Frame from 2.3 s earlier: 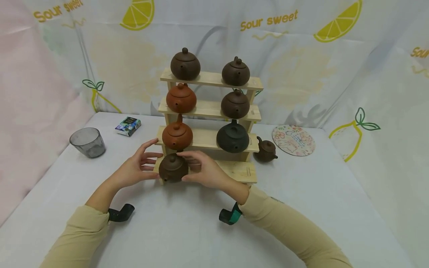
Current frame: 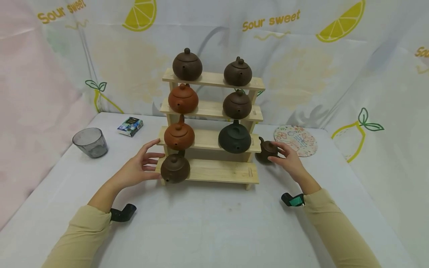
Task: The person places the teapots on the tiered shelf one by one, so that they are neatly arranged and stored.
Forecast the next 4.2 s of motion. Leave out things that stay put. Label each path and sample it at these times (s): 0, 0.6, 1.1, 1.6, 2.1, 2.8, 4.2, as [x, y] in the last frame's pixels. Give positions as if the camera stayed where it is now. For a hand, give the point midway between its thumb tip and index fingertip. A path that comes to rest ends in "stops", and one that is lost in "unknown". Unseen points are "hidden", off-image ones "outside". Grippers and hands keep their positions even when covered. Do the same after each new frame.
dark brown clay teapot: [267, 152] [267, 156] [268, 158] [269, 161] [258, 167] [247, 175] [233, 172]
right hand: [267, 150] [264, 151] [265, 153] [267, 156] [257, 163] [243, 171] [258, 164]

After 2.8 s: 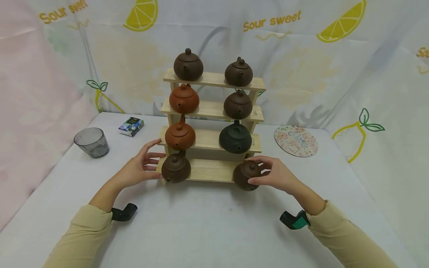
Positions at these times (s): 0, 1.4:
dark brown clay teapot: [247, 175] [234, 173]
right hand: [244, 171] [259, 164]

